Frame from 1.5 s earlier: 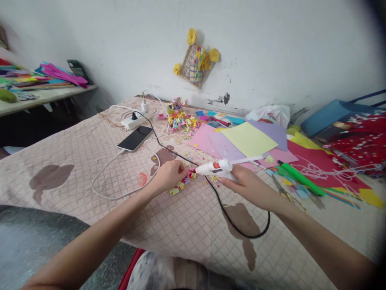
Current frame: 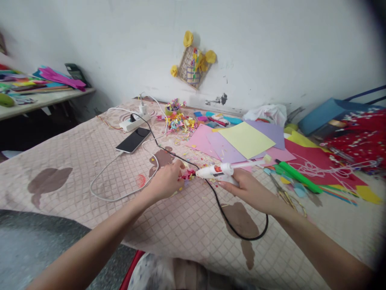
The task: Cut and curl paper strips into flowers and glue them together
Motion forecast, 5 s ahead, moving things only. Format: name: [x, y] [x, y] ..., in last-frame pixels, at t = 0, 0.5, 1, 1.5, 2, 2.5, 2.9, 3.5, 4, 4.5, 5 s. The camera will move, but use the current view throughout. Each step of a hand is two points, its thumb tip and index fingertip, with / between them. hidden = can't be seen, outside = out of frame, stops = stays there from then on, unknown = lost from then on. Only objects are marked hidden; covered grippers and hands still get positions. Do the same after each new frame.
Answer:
white hot glue gun: [217, 172] [217, 171] [214, 166] [220, 170] [235, 165] [220, 137] [221, 142] [231, 135] stops
pink and yellow paper flower cluster: [186, 176] [184, 173] [185, 171] [184, 166] [167, 138] [172, 122] [174, 125] [203, 137] [209, 140] [209, 141] [205, 141]
left hand: [182, 179]/[185, 171] [181, 178]/[183, 169] [180, 176]/[184, 166] [178, 170]/[181, 159] [168, 138]/[163, 126] [175, 124]/[167, 116] [175, 121]/[171, 118] [203, 138]/[197, 127] [207, 145]/[200, 129] [205, 146]/[199, 130] [202, 146]/[195, 130]
right hand: [220, 181]/[220, 181] [220, 180]/[221, 180] [217, 175]/[218, 173] [221, 180]/[222, 179] [234, 175]/[233, 175] [220, 147]/[220, 147] [229, 151]/[230, 147] [231, 141]/[225, 143] [221, 142]/[217, 143] [216, 145]/[216, 146] [245, 136]/[243, 139]

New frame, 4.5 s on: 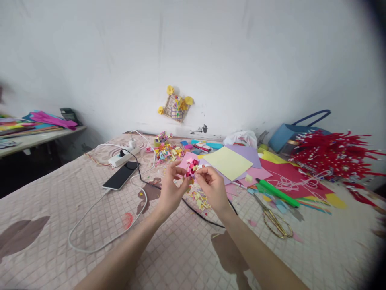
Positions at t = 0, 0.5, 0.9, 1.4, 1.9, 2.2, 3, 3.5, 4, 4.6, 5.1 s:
pink and yellow paper flower cluster: [191, 172] [189, 171] [186, 171] [192, 175] [193, 176] [190, 175] [183, 173] [184, 173] [158, 161] [184, 179] [186, 184]
left hand: [188, 177]/[182, 163] [186, 176]/[179, 163] [185, 175]/[178, 164] [191, 179]/[184, 168] [193, 181]/[186, 168] [190, 179]/[183, 168] [182, 175]/[174, 165] [183, 177]/[176, 166] [162, 164]/[155, 158] [182, 181]/[176, 171] [185, 183]/[178, 174]
right hand: [197, 175]/[197, 175] [216, 167]/[216, 169] [252, 158]/[252, 160] [201, 174]/[199, 171] [200, 174]/[200, 174] [205, 173]/[205, 174] [270, 164]/[271, 169] [200, 181]/[200, 180] [201, 186]/[200, 188] [198, 187]/[197, 186] [194, 197]/[193, 193]

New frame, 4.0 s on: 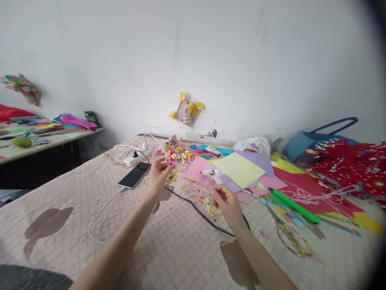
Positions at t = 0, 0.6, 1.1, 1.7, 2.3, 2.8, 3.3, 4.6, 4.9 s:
pink and yellow paper flower cluster: [171, 164] [195, 182] [197, 188] [201, 190] [201, 192] [203, 194] [204, 194] [207, 193] [208, 193]
left hand: [174, 166]/[168, 160] [194, 184]/[187, 174] [196, 186]/[189, 177] [200, 190]/[193, 179] [197, 194]/[194, 185] [196, 193]/[199, 196] [195, 188]/[195, 191] stops
right hand: [211, 191]/[211, 193] [208, 191]/[208, 190] [204, 201]/[204, 197] [202, 204]/[203, 196] [202, 204]/[204, 196] [203, 205]/[205, 197] [205, 206]/[206, 198] stops

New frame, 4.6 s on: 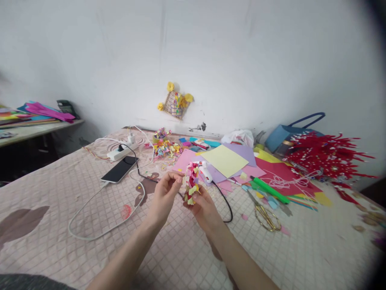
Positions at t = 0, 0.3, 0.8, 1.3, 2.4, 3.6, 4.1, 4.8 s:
pink and yellow paper flower cluster: [192, 183] [193, 183] [198, 182] [201, 180] [197, 182] [199, 181] [190, 181] [184, 181]
left hand: [182, 179]/[181, 182] [182, 177]/[181, 182] [188, 254]/[180, 255] outside [199, 182]/[195, 177] [198, 185]/[193, 177] [192, 184]/[187, 176] [182, 180]/[183, 176]
right hand: [192, 195]/[194, 188] [192, 195]/[194, 187] [198, 193]/[199, 187] [204, 189]/[203, 184] [198, 195]/[197, 181] [209, 179]/[204, 179] [244, 169]/[247, 167] [241, 174]/[243, 173]

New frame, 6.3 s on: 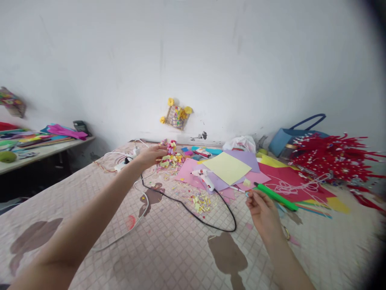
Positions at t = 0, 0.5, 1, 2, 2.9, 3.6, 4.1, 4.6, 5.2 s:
pink and yellow paper flower cluster: [168, 154] [187, 156] [188, 158] [190, 164] stops
left hand: [171, 153]/[171, 151] [189, 152]/[188, 150] unknown
right hand: [253, 194]/[255, 192] [246, 196]/[247, 194] [244, 197]/[244, 195] [222, 189]/[212, 190] [215, 201]/[209, 193] [226, 195]/[218, 190] [225, 197]/[215, 192] [241, 192]/[239, 193] [243, 192]/[244, 197]

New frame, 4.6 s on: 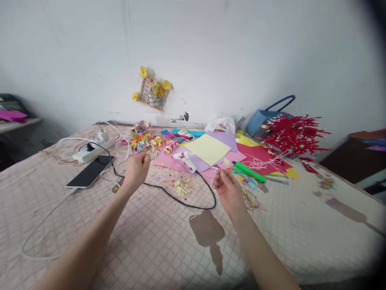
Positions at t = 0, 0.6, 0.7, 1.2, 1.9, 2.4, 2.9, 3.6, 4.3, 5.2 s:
small pale yellow paper piece: [226, 162] [226, 162] [226, 162] [226, 162] [226, 162] [226, 162] [226, 161] [228, 156] [188, 187] [186, 187]
left hand: [150, 156]/[149, 166] [151, 166]/[152, 166] [154, 166]/[151, 169] [160, 166]/[156, 170] [170, 173]/[170, 174] [178, 183]/[180, 183] [187, 195]/[189, 197] [188, 205]/[193, 203] [190, 189]/[186, 192] [190, 189]/[187, 194]
right hand: [221, 172]/[220, 173] [223, 172]/[224, 177] [226, 172]/[226, 180] [242, 191]/[248, 189] [256, 192]/[255, 188] [227, 160]/[227, 157] [225, 158]/[225, 154] [225, 155]/[224, 154] [192, 183]/[192, 182] [191, 190]/[191, 190]

